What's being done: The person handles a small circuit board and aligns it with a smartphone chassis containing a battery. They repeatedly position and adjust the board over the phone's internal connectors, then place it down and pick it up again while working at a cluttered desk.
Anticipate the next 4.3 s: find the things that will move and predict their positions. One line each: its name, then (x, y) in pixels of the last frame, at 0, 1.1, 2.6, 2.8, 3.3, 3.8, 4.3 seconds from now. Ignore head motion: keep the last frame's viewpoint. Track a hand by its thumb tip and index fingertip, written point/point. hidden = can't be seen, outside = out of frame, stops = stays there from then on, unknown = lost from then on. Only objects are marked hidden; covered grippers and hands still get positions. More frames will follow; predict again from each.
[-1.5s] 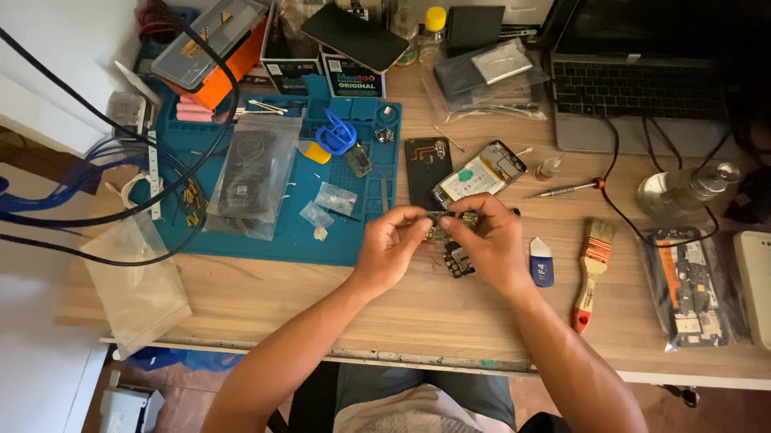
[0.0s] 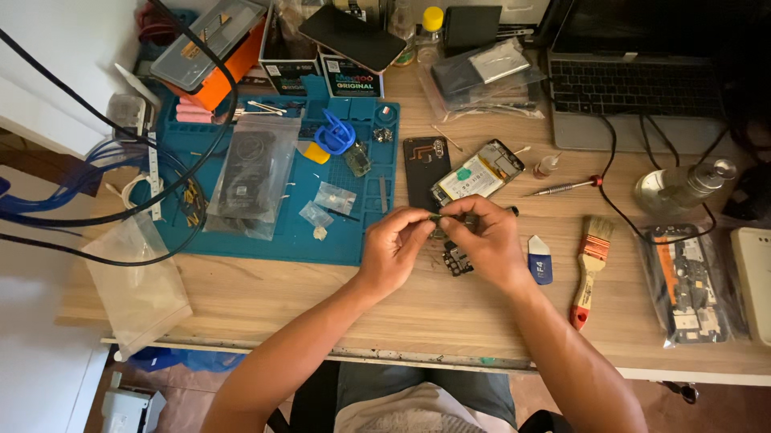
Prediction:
small green circuit board: (448, 223) (447, 220) (428, 205) (403, 187) (406, 190) stops
left hand: (431, 223)/(432, 217) (430, 224)/(430, 216) (403, 205)/(403, 195) (381, 191)/(380, 183) (383, 192)/(381, 183) stops
right hand: (442, 226)/(445, 216) (439, 226)/(441, 209) (448, 213)/(454, 181) (423, 239)/(418, 232) (409, 256)/(407, 254) stops

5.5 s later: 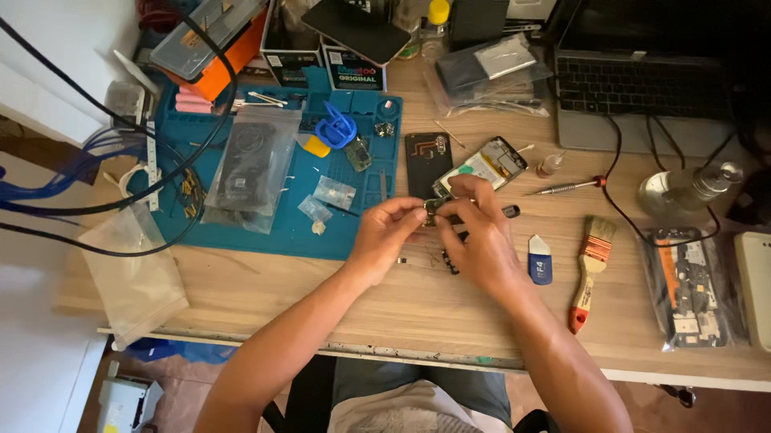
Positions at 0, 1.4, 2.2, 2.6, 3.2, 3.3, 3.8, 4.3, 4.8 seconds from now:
left hand: (423, 213)/(422, 203) (425, 215)/(424, 213) (425, 214)/(422, 210) (430, 220)/(427, 216) (425, 214)/(426, 211) (425, 214)/(426, 213) (427, 219)/(426, 216) (431, 227)/(428, 215) (433, 230)/(431, 218)
right hand: (442, 218)/(444, 215) (442, 219)/(451, 188) (443, 217)/(449, 192) (447, 215)/(449, 196) (445, 217)/(446, 198) (447, 216)/(448, 196) (443, 222)/(448, 202) (447, 220)/(453, 195) (450, 222)/(454, 190)

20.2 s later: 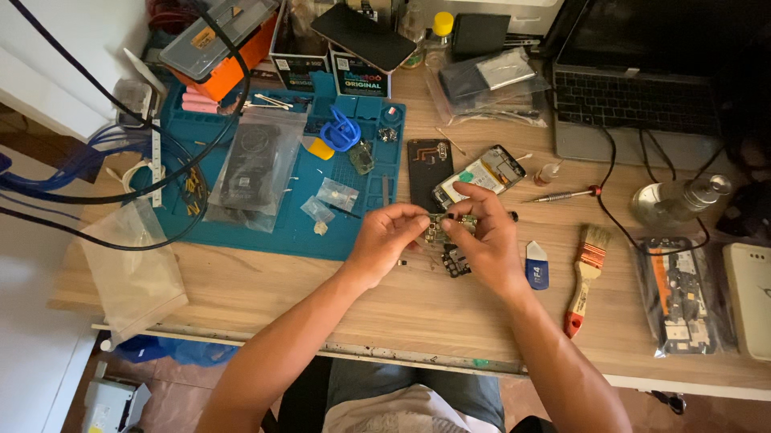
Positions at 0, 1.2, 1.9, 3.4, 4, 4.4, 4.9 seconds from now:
small green circuit board: (449, 227) (448, 229) (449, 231) (425, 206) (418, 198) (422, 209) (397, 191)
left hand: (427, 221)/(428, 215) (424, 225)/(428, 219) (432, 227)/(429, 222) (400, 201)/(401, 196) (394, 194)/(396, 189) (403, 196)/(406, 195) (374, 181)/(376, 179)
right hand: (447, 224)/(459, 187) (444, 228)/(449, 185) (448, 228)/(451, 185) (455, 218)/(452, 212) (444, 230)/(443, 227) (482, 209)/(480, 204) (462, 227)/(457, 215)

